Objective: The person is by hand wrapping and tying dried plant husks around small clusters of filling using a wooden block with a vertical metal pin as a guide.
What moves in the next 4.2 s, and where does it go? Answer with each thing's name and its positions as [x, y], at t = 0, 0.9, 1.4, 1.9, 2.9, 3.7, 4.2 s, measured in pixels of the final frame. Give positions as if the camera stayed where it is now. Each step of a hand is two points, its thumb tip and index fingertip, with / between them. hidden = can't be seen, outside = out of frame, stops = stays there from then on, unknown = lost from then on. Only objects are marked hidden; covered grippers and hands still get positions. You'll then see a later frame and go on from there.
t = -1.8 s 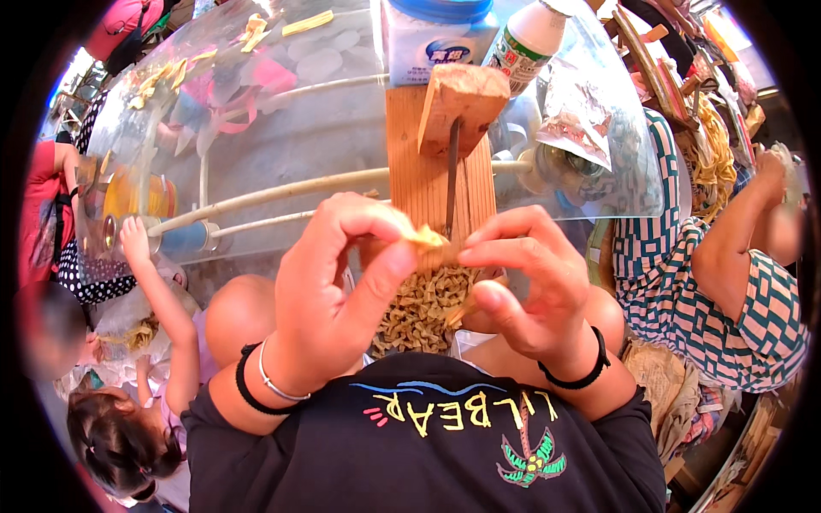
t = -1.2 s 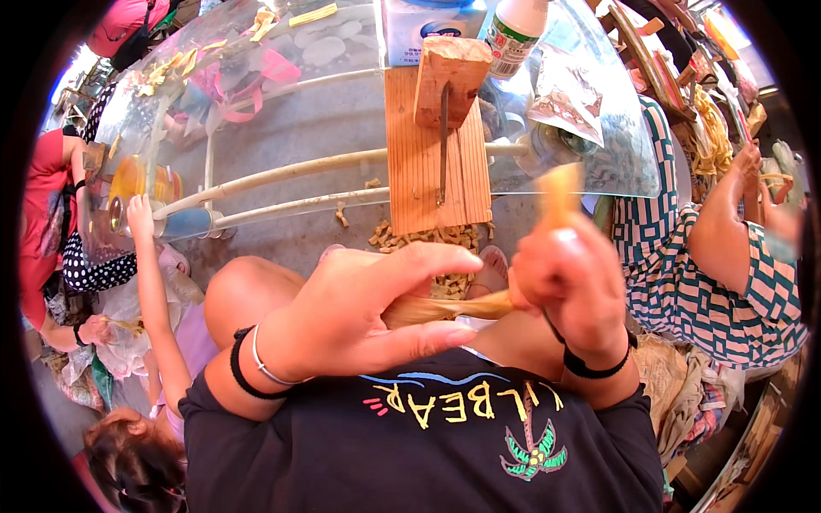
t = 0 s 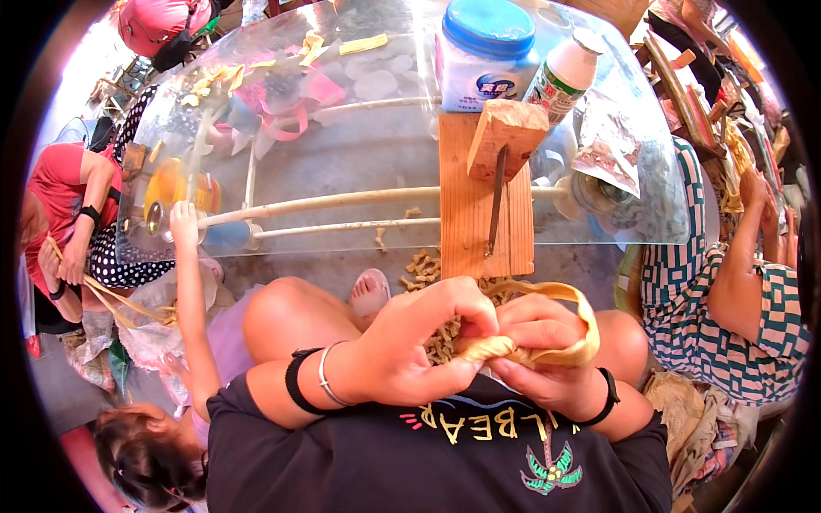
long yellow dried husk strip: [545, 351] [528, 330] [493, 354] [467, 334] [491, 236] [475, 283] [562, 308]
left hand: [476, 356]/[492, 325] [478, 343]/[485, 299] [458, 361]/[483, 355] [428, 342]/[420, 330] [468, 252]/[459, 229] [462, 297]/[473, 254] [500, 363]/[502, 255]
right hand: [489, 360]/[496, 340] [567, 309]/[515, 300] [561, 284]/[537, 344] [558, 266]/[515, 304] [518, 242]/[525, 228] [461, 321]/[477, 264] [531, 332]/[496, 349]

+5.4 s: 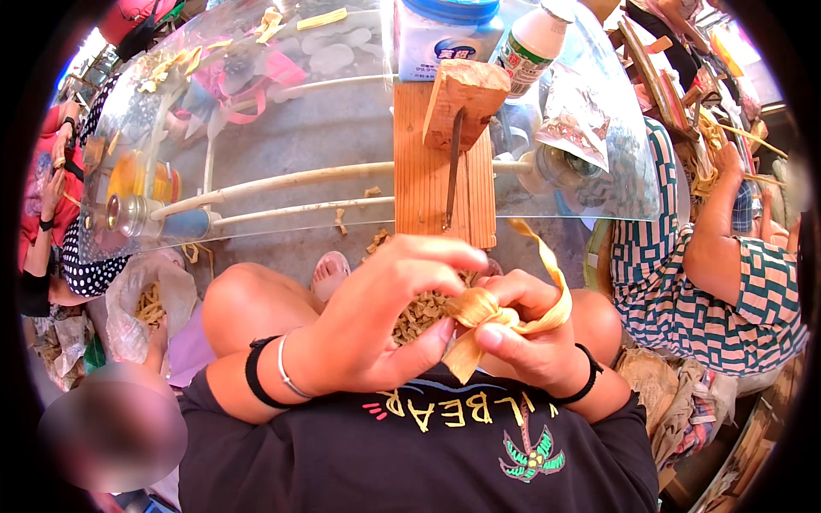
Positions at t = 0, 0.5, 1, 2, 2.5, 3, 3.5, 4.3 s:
long yellow dried husk strip: [507, 318] [502, 333] [486, 327] [452, 312] [438, 311] [456, 286] [447, 197] [480, 287]
left hand: [449, 321]/[456, 299] [478, 317]/[473, 293] [453, 345]/[455, 285] [375, 316]/[367, 303] [424, 342]/[420, 283] [418, 295]/[418, 278] [418, 197]/[410, 184] [459, 329]/[461, 278]
right hand: [477, 337]/[470, 315] [481, 324]/[493, 316] [454, 313]/[463, 312] [527, 293]/[548, 348] [471, 351]/[481, 346] [480, 287]/[479, 296] [479, 193]/[489, 180] [443, 313]/[438, 285]

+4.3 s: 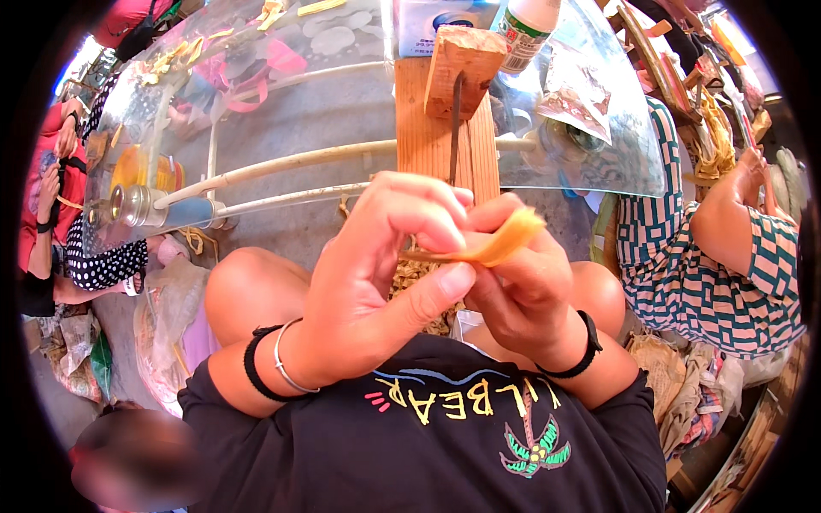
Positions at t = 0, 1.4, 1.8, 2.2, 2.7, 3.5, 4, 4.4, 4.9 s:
long yellow dried husk strip: [488, 246] [526, 296] [511, 307] [505, 314] [479, 313] [459, 312] [428, 360] [449, 248] [444, 163]
left hand: [468, 291]/[468, 232] [462, 309]/[461, 297] [434, 307]/[456, 265] [451, 273]/[456, 247] [402, 310]/[386, 301] [396, 316]/[409, 302] [399, 299]/[403, 185] [444, 275]/[439, 219] [423, 169]/[418, 158]
right hand: [450, 277]/[445, 247] [478, 296]/[470, 281] [458, 307]/[462, 283] [460, 278]/[470, 265] [489, 328]/[511, 334] [472, 318]/[499, 337] [434, 317]/[437, 311] [473, 253]/[499, 201] [463, 171]/[482, 138]

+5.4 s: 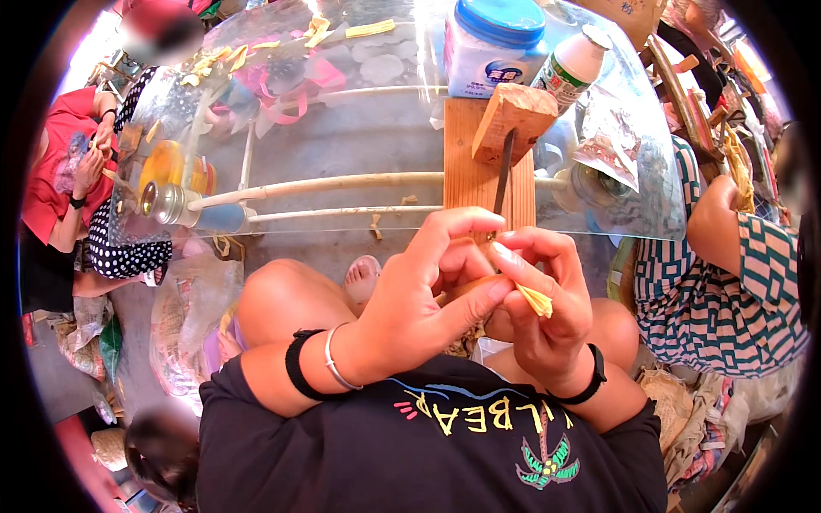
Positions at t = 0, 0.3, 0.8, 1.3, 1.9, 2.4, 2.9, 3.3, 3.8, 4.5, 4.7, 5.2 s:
long yellow dried husk strip: [520, 294] [516, 304] [495, 339] [526, 334] [523, 335] [540, 354] [512, 327] [515, 322] [525, 302] [506, 341] [510, 346] [533, 307]
left hand: [495, 294]/[491, 224] [461, 314]/[474, 293] [450, 315]/[438, 269] [463, 355]/[478, 351] [484, 331]/[502, 280] [525, 348]/[513, 324] [471, 329]/[456, 305] [481, 343]/[496, 316] [465, 317]/[453, 296] [505, 350]/[532, 310] [512, 371]/[528, 316] [512, 317]/[495, 311]
right hand: [494, 297]/[499, 249] [639, 259]/[605, 246] [465, 348]/[448, 365] [491, 341]/[484, 325] [491, 326]/[518, 307] [485, 348]/[523, 303] [523, 330]/[535, 340] [518, 316]/[535, 339] [559, 293]/[549, 316] [504, 346]/[503, 348] [491, 384]/[491, 375] [503, 323]/[499, 315]

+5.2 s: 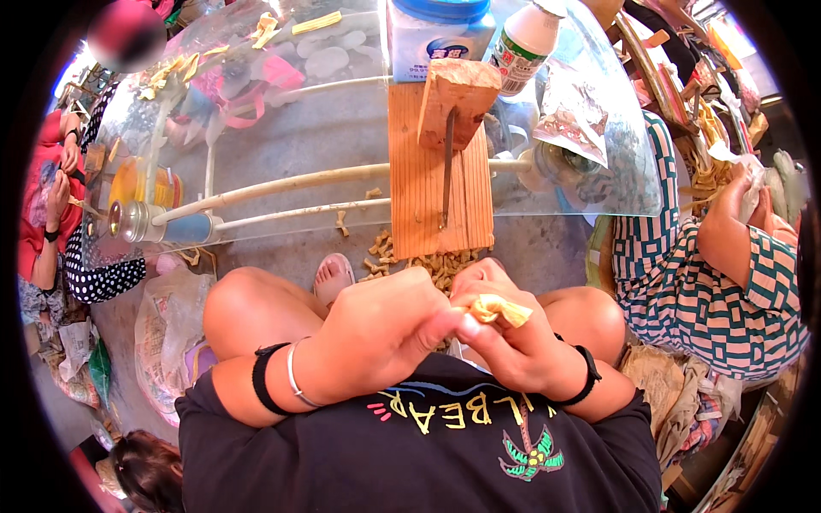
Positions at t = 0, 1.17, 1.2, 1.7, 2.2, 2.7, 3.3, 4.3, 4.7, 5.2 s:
long yellow dried husk strip: [485, 309] [497, 349] [497, 347] [485, 321] [482, 361] [463, 339] [440, 203] hidden hidden hidden
long yellow dried husk strip: hidden hidden hidden [177, 351] [177, 351] [177, 351] [177, 351] [266, 212] [341, 290] [470, 317]
left hand: [459, 323]/[442, 316] [459, 350]/[460, 332] [459, 349]/[457, 333] [478, 333]/[466, 327] [472, 375]/[459, 355] [454, 362]/[462, 320] [409, 212]/[405, 199] [367, 271]/[395, 246] [486, 366]/[500, 342] [447, 323]/[436, 312]
right hand: [453, 327]/[449, 319] [476, 374]/[476, 337] [474, 372]/[476, 336] [475, 318]/[486, 301] [466, 360]/[473, 338] [479, 347]/[490, 315] [468, 199]/[483, 197] [466, 323]/[464, 296] [477, 356]/[478, 343] [543, 316]/[539, 355]

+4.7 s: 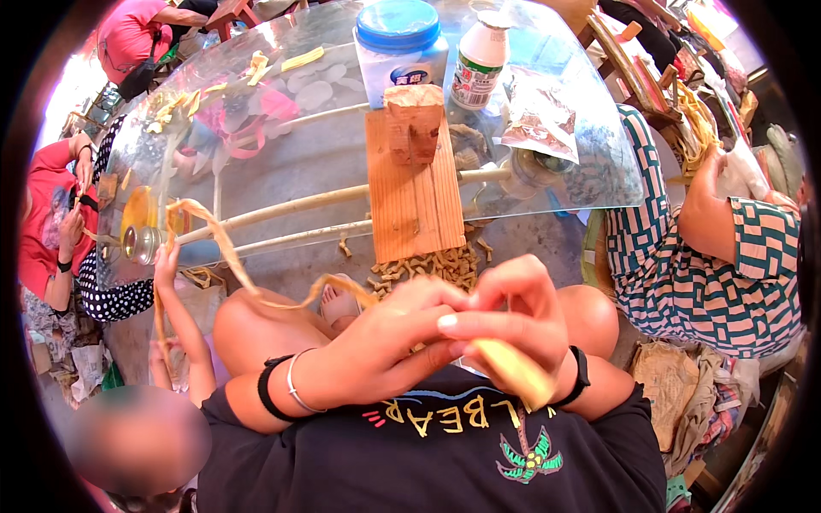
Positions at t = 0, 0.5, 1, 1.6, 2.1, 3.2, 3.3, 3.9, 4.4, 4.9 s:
long yellow dried husk strip: [327, 282] [443, 305] [448, 305] [478, 268] [488, 277] [482, 271] [481, 270] [452, 255] [445, 294] [421, 196]
left hand: [465, 353]/[476, 328] [430, 318]/[421, 308] [431, 304]/[423, 287] [439, 320]/[447, 287] [431, 326]/[422, 297] [397, 348]/[382, 350] [393, 348]/[377, 349] [440, 331]/[436, 321] [438, 342]/[440, 275] [398, 219]/[392, 207]
right hand: [454, 342]/[445, 322] [510, 299]/[516, 340] [447, 333]/[479, 377] [464, 318]/[450, 318] [441, 339]/[443, 319] [486, 287]/[474, 325] [490, 281]/[473, 328] [512, 251]/[514, 304] [475, 310]/[442, 295] [450, 196]/[467, 175]

